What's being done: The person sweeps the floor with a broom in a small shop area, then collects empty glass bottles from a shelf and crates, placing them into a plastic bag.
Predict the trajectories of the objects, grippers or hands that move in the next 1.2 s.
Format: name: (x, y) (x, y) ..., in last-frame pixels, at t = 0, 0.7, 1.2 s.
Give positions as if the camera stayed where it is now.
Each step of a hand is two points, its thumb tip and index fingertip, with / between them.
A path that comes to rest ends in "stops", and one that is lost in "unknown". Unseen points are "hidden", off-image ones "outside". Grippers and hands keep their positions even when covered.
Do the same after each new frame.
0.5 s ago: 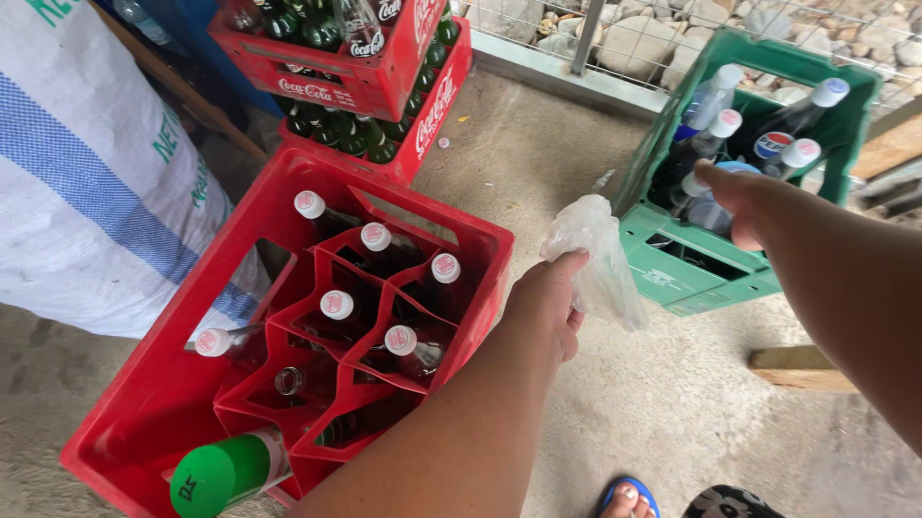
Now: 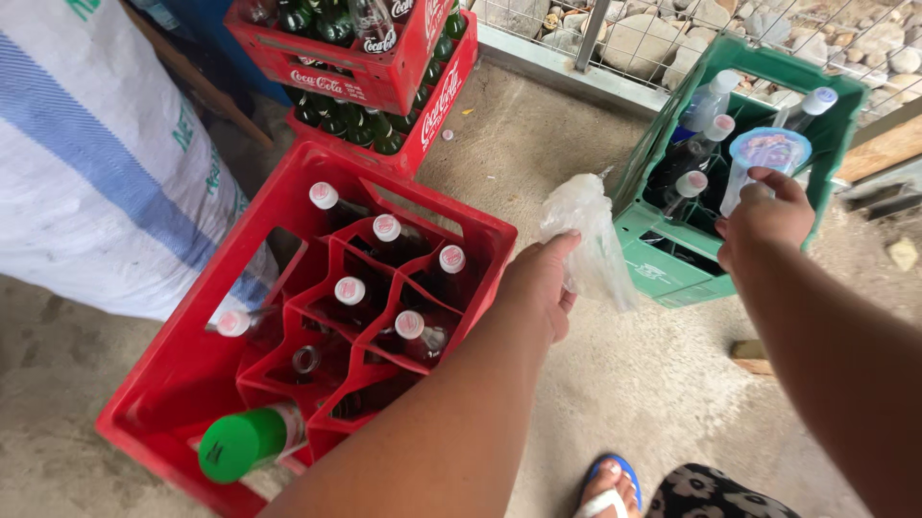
crumpled clear plastic bag: (588, 237) (270, 238) hidden
clear plastic cup with blue lid and straw: (761, 168) (384, 175) hidden
left hand: (573, 231)/(567, 236) (240, 246)/(282, 234) unknown
right hand: (751, 184)/(754, 173) (409, 308)/(485, 219) unknown

